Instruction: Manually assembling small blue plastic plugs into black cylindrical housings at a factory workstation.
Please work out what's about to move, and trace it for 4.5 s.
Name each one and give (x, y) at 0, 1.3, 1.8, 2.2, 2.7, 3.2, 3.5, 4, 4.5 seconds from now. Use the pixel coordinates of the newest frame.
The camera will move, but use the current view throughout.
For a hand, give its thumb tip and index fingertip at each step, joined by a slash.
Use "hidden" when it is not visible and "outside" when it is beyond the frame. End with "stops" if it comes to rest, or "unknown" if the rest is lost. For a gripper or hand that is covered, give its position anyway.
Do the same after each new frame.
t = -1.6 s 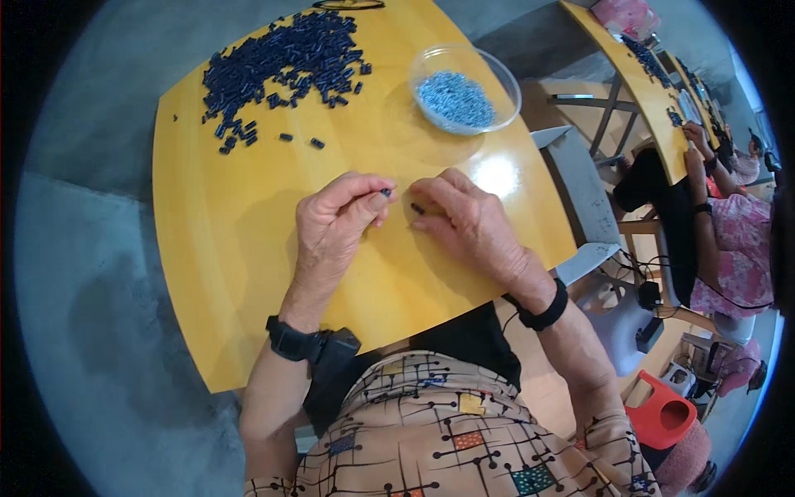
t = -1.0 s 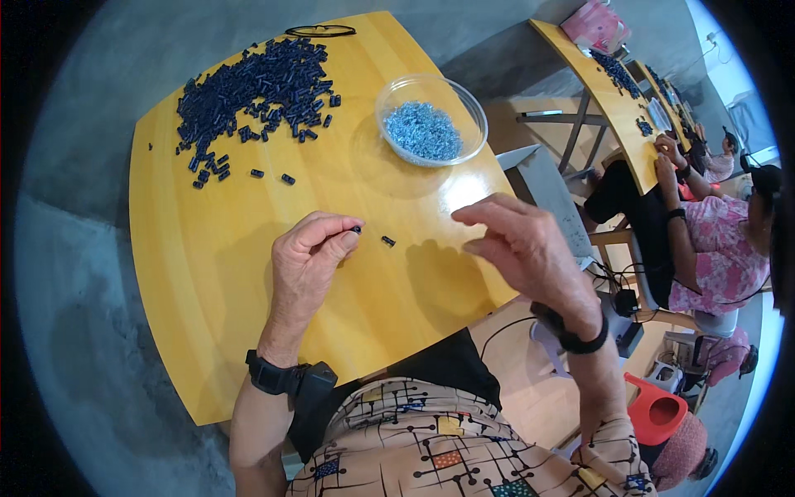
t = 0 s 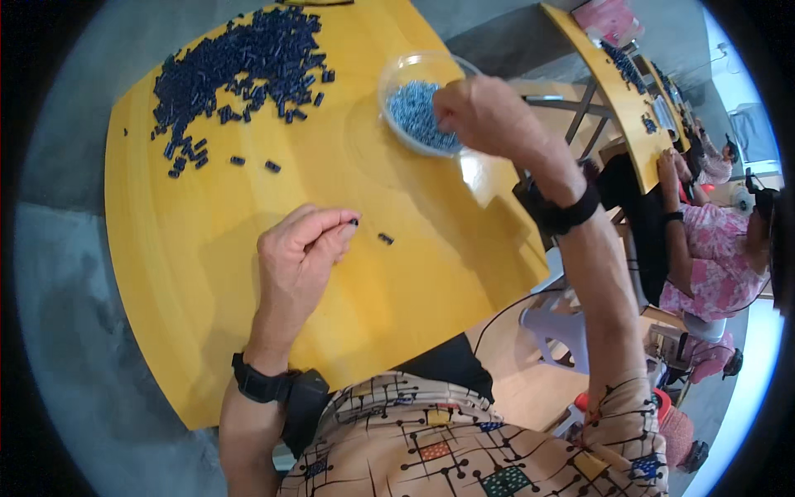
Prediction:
black cylindrical housing: (354, 222) (354, 221) (355, 224) (356, 224) (354, 225) (389, 280) (402, 315) (406, 330) (403, 345)
small light blue plug: hidden hidden hidden hidden (455, 196) (430, 295) (410, 312) (416, 327) (422, 340)
left hand: (348, 223)/(350, 214) (349, 229)/(352, 221) (350, 230)/(353, 222) (349, 229)/(352, 221) (351, 234)/(355, 223) (385, 291)/(389, 274) (397, 325)/(401, 307) (402, 340)/(407, 318) (399, 352)/(401, 336)
right hand: (451, 113)/(447, 114) (447, 96)/(435, 100) (463, 126)/(454, 121) (457, 117)/(454, 114) (464, 194)/(455, 186) (437, 300)/(429, 286) (420, 313)/(416, 300) (421, 329)/(413, 315) (430, 344)/(421, 325)

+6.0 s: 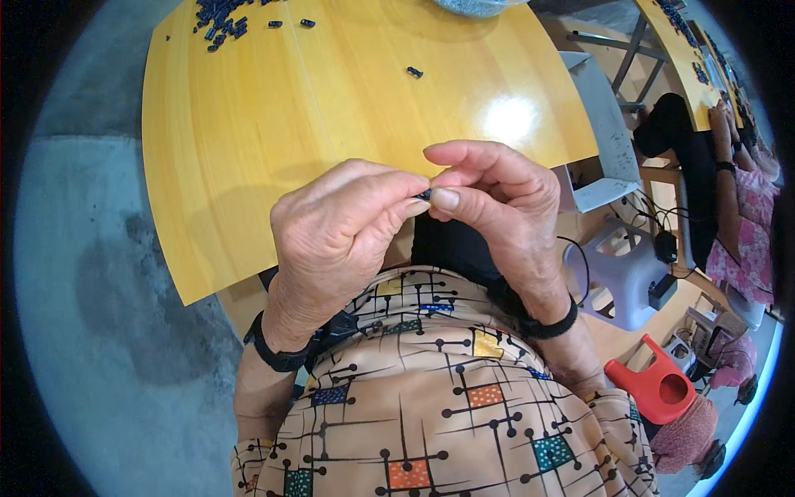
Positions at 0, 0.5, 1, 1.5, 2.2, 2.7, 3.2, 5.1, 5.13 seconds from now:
black cylindrical housing: (422, 195) (424, 217) (429, 236) (429, 234) (393, 209) (370, 194) (346, 184) (390, 230) (391, 230)
black cylindrical housing: (415, 72) (415, 72) (415, 72) (415, 72) (415, 72) (415, 72) (418, 74) (406, 227) (406, 227)
small light blue plug: hidden (433, 215) hidden hidden hidden (377, 192) (353, 182) hidden hidden
left hand: (416, 201)/(412, 181) (421, 222)/(412, 204) (426, 242)/(420, 220) (427, 240)/(420, 219) (395, 214)/(389, 195) (371, 199)/(363, 182) (349, 190)/(341, 174) (384, 235)/(378, 215) (384, 234)/(378, 215)
right hand: (436, 197)/(433, 151) (443, 212)/(417, 178) (438, 225)/(404, 189) (434, 226)/(403, 189) (402, 198)/(376, 172) (392, 168)/(374, 151) (423, 78)/(435, 66) (409, 228)/(414, 215) (409, 228)/(414, 215)

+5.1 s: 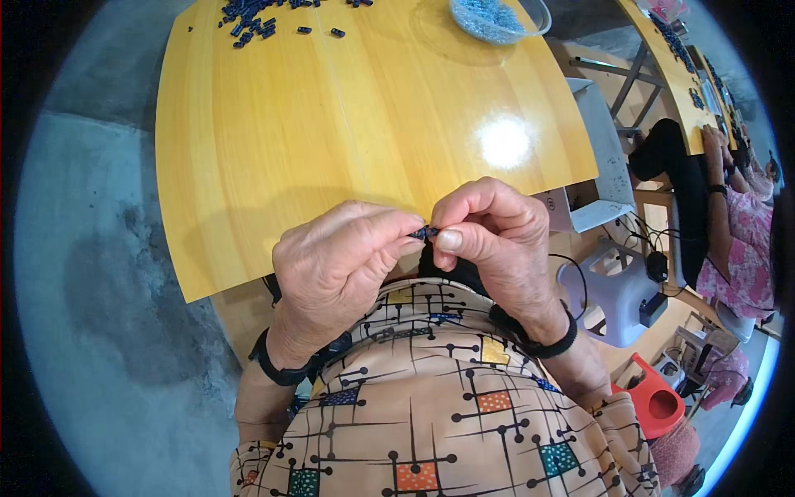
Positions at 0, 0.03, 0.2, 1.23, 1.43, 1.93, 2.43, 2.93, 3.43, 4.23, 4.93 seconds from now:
black cylindrical housing: (419, 234) (419, 234) (421, 235) (425, 239) (425, 242) (424, 250) (425, 269) (432, 290) (440, 302) (437, 305) (435, 310)
black cylindrical housing: (432, 232) (433, 233) (434, 233) (438, 239) (439, 241) (434, 249) (435, 268) (442, 288) (450, 300) (450, 307) (448, 313)
left hand: (412, 238)/(409, 219) (412, 238)/(409, 219) (415, 239)/(410, 221) (420, 246)/(418, 228) (422, 250)/(418, 232) (414, 255)/(417, 238) (417, 273)/(419, 260) (425, 298)/(423, 281) (433, 308)/(430, 290) (433, 314)/(435, 293) (429, 324)/(429, 300)
right hand: (437, 233)/(441, 222) (437, 233)/(441, 222) (439, 231)/(442, 222) (444, 241)/(445, 232) (444, 245)/(444, 235) (437, 251)/(437, 241) (437, 269)/(434, 255) (445, 287)/(442, 277) (455, 302)/(455, 290) (455, 310)/(458, 298) (450, 319)/(454, 304)

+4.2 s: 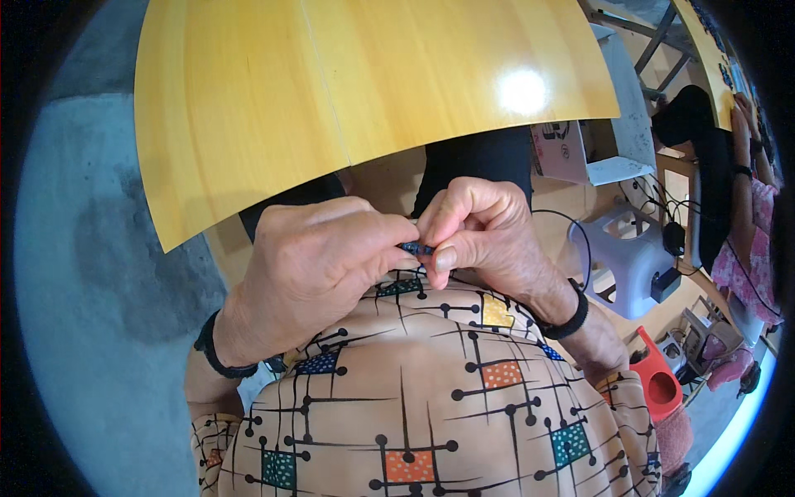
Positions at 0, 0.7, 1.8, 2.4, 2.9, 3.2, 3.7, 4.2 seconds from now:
black cylindrical housing: (410, 247) (408, 253) (418, 297) (414, 289) (411, 279) stops
black cylindrical housing: (425, 250) (422, 257) (431, 298) (426, 291) (423, 278) stops
left hand: (406, 259)/(405, 231) (401, 270)/(399, 240) (405, 316)/(399, 291) (401, 309)/(397, 284) (398, 289)/(395, 272) (397, 290)/(402, 271) (399, 291)/(400, 272) (403, 296)/(401, 272)
right hand: (433, 254)/(438, 240) (427, 266)/(433, 247) (437, 326)/(432, 295) (427, 312)/(430, 288) (421, 299)/(432, 275) (420, 298)/(431, 275) (418, 296)/(428, 270) (425, 297)/(430, 272)

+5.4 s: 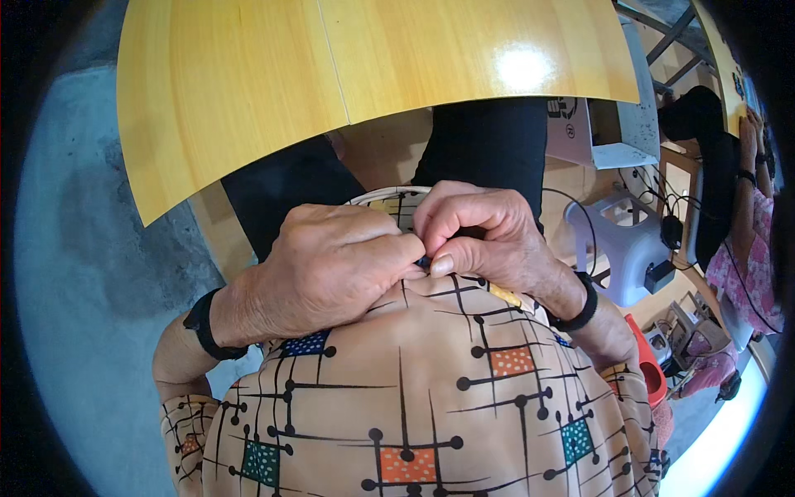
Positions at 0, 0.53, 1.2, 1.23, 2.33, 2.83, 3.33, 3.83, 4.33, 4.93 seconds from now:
black cylindrical housing: (421, 262) (421, 268) (426, 267) (427, 267) (429, 257) (431, 266) (440, 234) (418, 232) (419, 220) (431, 163)
black cylindrical housing: (429, 262) (432, 267) (433, 267) (434, 267) (436, 258) (441, 246) (446, 234) (437, 239) (434, 229) (445, 168)
left hand: (409, 278)/(411, 257) (413, 280)/(414, 259) (420, 281)/(416, 258) (419, 281)/(416, 257) (417, 272)/(419, 251) (414, 282)/(422, 262) (430, 251)/(437, 214) (428, 255)/(438, 152) (426, 255)/(428, 148) (415, 183)/(430, 137)
right hand: (429, 277)/(436, 259) (430, 284)/(437, 257) (430, 284)/(439, 260) (432, 285)/(440, 261) (449, 267)/(438, 250) (442, 284)/(437, 258) (453, 243)/(438, 230) (448, 258)/(409, 202) (443, 255)/(411, 215) (461, 155)/(412, 140)

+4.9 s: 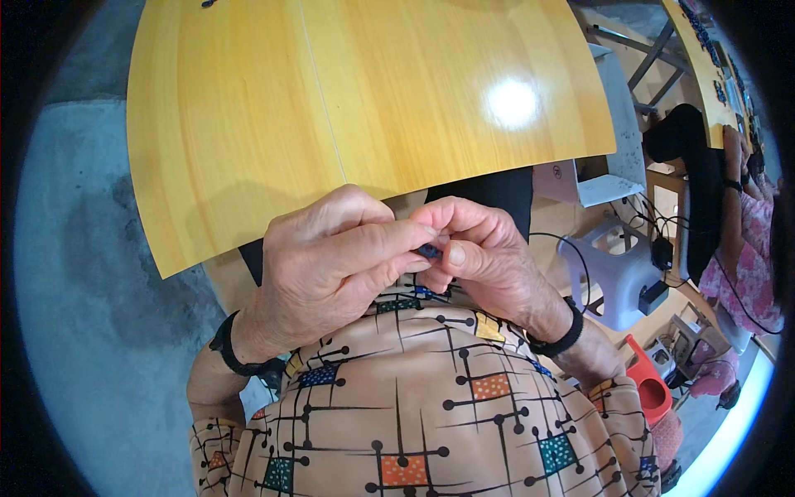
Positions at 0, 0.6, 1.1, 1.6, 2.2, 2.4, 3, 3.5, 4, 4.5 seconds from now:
black cylindrical housing: (424, 250) (407, 178) (395, 130) hidden hidden hidden hidden hidden hidden (395, 136)
black cylindrical housing: (435, 253) (415, 178) (401, 129) hidden hidden hidden hidden hidden hidden (399, 133)
left hand: (411, 264)/(422, 231) (403, 154)/(407, 141) (393, 139)/(392, 125) (384, 150)/(385, 140) (377, 154)/(375, 152) (379, 152)/(375, 153) (372, 152)/(374, 152) (376, 153)/(377, 152) (376, 157)/(368, 164) (385, 146)/(374, 147)
right hand: (446, 245)/(408, 227) (406, 143)/(406, 139) (419, 92)/(421, 92) (372, 67)/(368, 45) (370, 75)/(365, 65) (374, 80)/(368, 69) (374, 96)/(357, 77) (378, 114)/(358, 83) (375, 118)/(353, 82) (374, 63)/(368, 52)

